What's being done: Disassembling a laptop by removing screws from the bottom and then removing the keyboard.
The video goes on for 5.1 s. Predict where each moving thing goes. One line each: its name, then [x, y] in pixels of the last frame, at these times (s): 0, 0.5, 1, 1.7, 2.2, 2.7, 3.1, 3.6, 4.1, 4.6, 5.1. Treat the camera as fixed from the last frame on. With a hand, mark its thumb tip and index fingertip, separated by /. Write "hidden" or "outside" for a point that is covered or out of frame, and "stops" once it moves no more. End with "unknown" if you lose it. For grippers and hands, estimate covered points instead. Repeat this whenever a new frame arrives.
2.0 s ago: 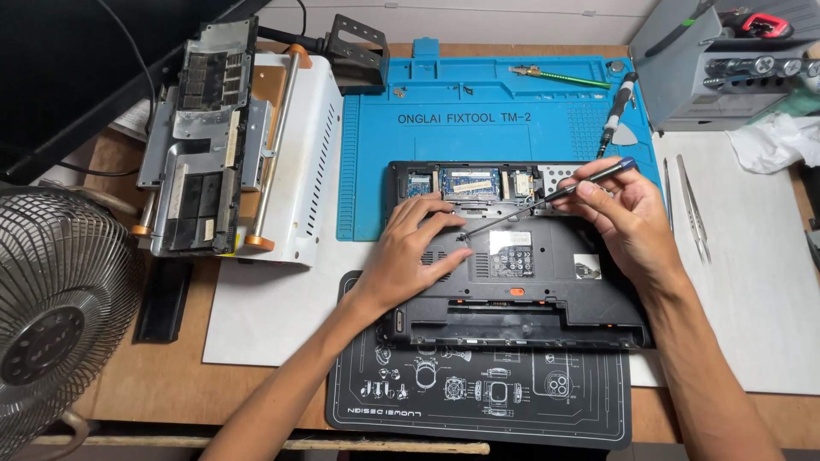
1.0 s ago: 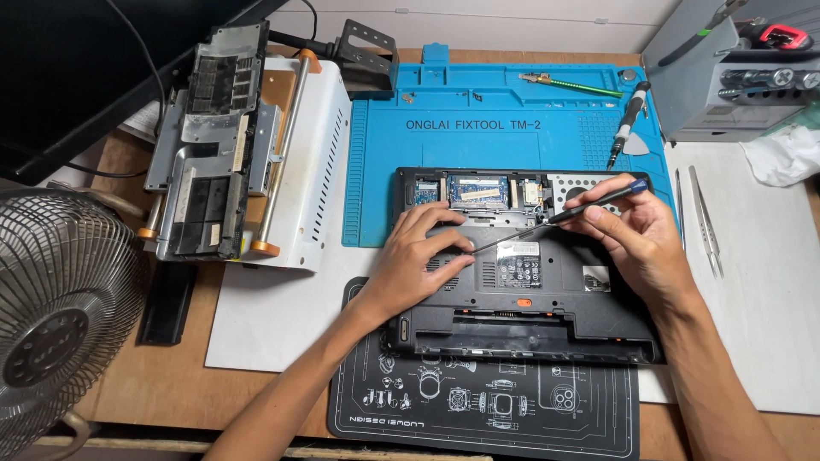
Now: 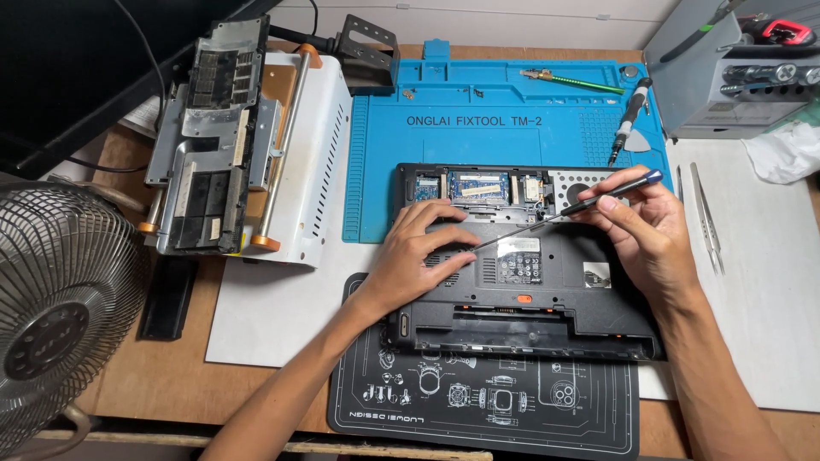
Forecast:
black screwdriver with blue cap: [568, 211] [569, 213] [567, 213] [572, 207] [567, 183] [497, 253] [503, 250] [519, 250] [507, 254] [657, 259] [781, 264]
left hand: [472, 259]/[474, 244] [471, 256]/[466, 247] [471, 255]/[466, 246] [469, 252]/[467, 244] [446, 229]/[449, 224] [393, 214]/[401, 190] [402, 212]/[412, 193] [477, 248]/[484, 229] [482, 251]/[486, 238] [493, 234]/[482, 188] [452, 189]/[438, 169]
right hand: [602, 204]/[602, 191] [602, 207]/[604, 194] [601, 208]/[606, 196] [609, 202]/[614, 191] [601, 207]/[616, 205] [502, 260]/[495, 249] [505, 258]/[500, 246] [516, 254]/[511, 243] [513, 258]/[506, 249] [647, 255]/[646, 243] [789, 280]/[791, 282]

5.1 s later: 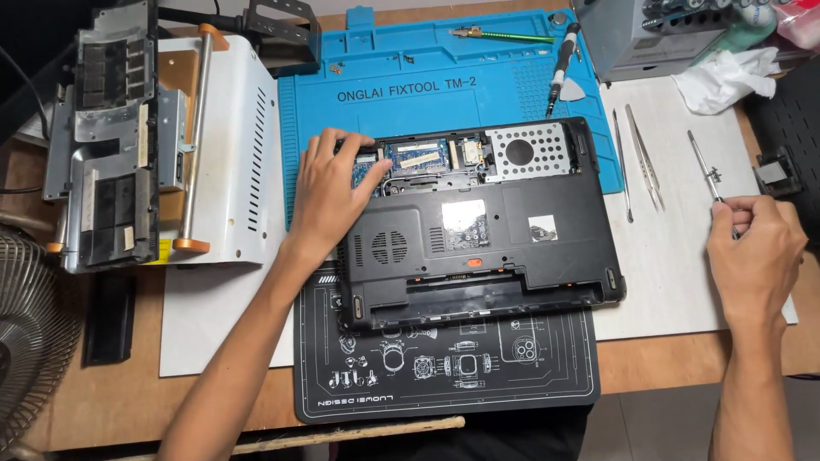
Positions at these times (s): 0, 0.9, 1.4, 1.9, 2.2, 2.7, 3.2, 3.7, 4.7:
laptop with black base and green palm rest: [474, 224] [475, 223] [473, 223] [474, 222] [473, 219] [477, 214] [480, 210] [490, 119] [487, 91]
left hand: [386, 164]/[370, 144] [360, 160]/[340, 145] [359, 163]/[339, 144] [354, 160]/[340, 133] [352, 157]/[339, 127] [349, 150]/[334, 112] [345, 146]/[325, 104] [276, 69]/[236, 11] [289, 68]/[258, 7]
right hand: [724, 209]/[727, 210] [620, 189]/[625, 176] [585, 191]/[597, 175] [585, 181]/[596, 180] [595, 178]/[596, 179] [625, 170]/[592, 197] [629, 169]/[606, 191] [689, 106]/[673, 91] [658, 97]/[663, 46]

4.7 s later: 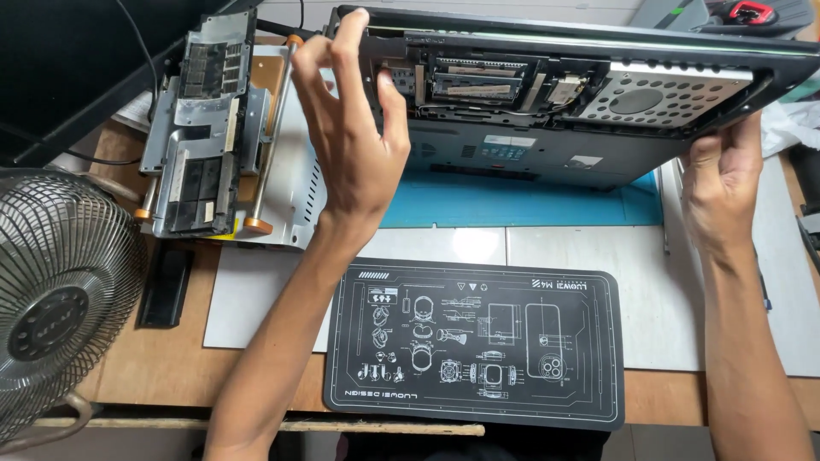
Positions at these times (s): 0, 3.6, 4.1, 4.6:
laptop with black base and green palm rest: [545, 115] [497, 199] stops
left hand: [377, 78]/[367, 25] [484, 355]/[480, 355] [483, 349]/[475, 353] [482, 347]/[486, 348]
right hand: [708, 136]/[715, 90] [780, 27]/[765, 78] unknown

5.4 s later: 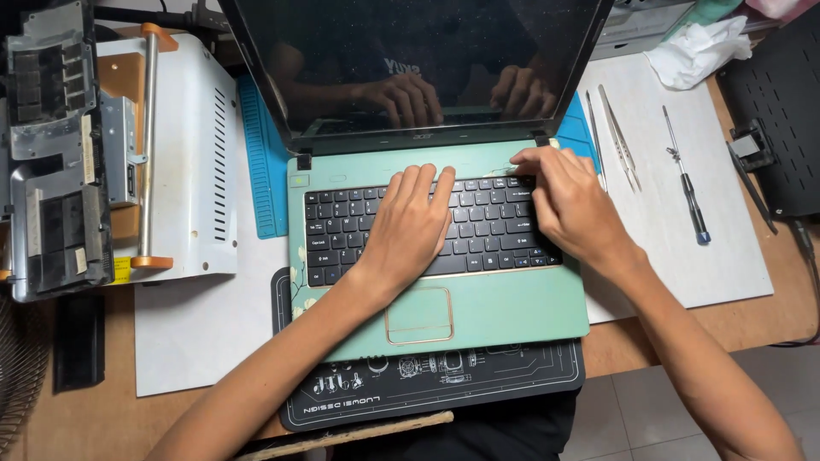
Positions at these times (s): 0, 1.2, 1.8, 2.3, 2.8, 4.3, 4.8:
thin metal pry tool: [597, 143] [597, 143] [597, 143] [597, 143] [598, 152] [650, 107] [450, 155]
left hand: [444, 202]/[450, 173] [407, 191]/[415, 189] [420, 192]/[417, 187] [412, 189]/[415, 189] [409, 188]/[414, 188] stops
right hand: [543, 186]/[517, 162] [450, 175]/[443, 181] [449, 173]/[441, 182] [600, 133]/[589, 123] [611, 165]/[610, 145] [653, 139]/[664, 133] [477, 158]/[483, 150]

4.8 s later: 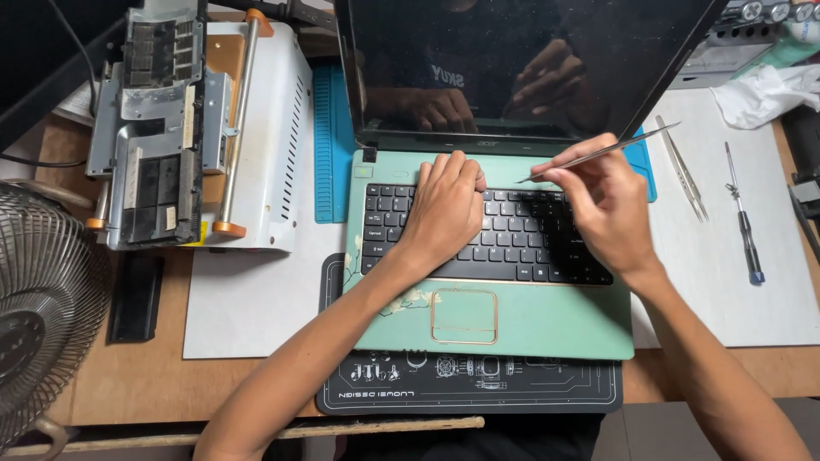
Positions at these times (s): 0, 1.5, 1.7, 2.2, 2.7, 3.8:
thin metal pry tool: [600, 152] [478, 193] [520, 133] [523, 118] [521, 116] [512, 130]
left hand: [466, 195]/[476, 196] [461, 194]/[468, 196] [464, 195]/[469, 194] [471, 203]/[473, 203] [472, 205]/[475, 199] [500, 187]/[479, 185]
right hand: [552, 169]/[560, 162] [505, 196]/[500, 199] [502, 166]/[503, 161] [500, 152]/[501, 147] stops

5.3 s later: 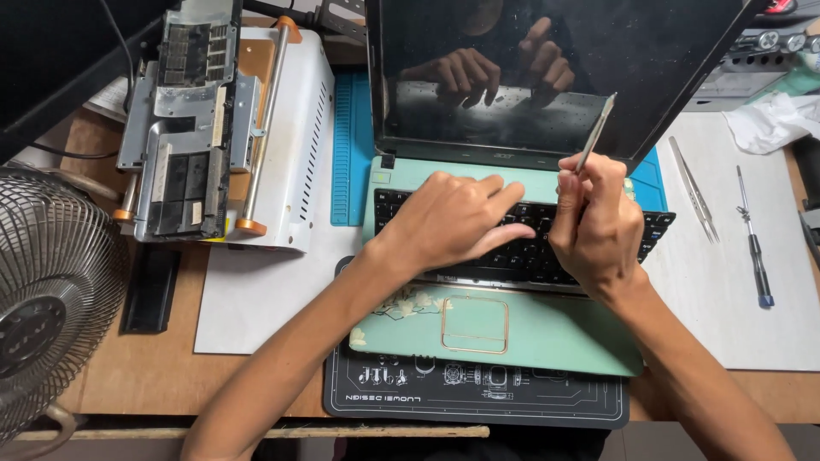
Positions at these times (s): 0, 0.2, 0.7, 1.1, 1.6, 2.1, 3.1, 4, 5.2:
laptop with black base and green palm rest: [502, 192] [502, 192] [502, 192] [502, 192] [503, 198] [516, 194] [544, 193] stops
thin metal pry tool: [591, 141] [693, 143] [688, 210] [677, 215] [680, 131] [701, 141] [743, 160] [747, 170] [747, 169]
black laptop keyboard with silver back: [515, 238] [503, 264] [493, 320] [511, 313] stops
left hand: [531, 226]/[507, 195] [528, 261]/[499, 252] [484, 363]/[478, 350] [454, 290]/[442, 274] [390, 230]/[376, 183] [406, 228]/[401, 181] [386, 70]/[389, 73] [388, 67]/[399, 74] [392, 65]/[400, 74]
right hand: [570, 174]/[567, 162] [668, 164]/[661, 164] [695, 232]/[695, 227] [682, 234]/[690, 241] [661, 131]/[670, 112] [684, 133]/[695, 128] [727, 153]/[750, 125] [733, 156]/[748, 134] [738, 158]/[749, 138]

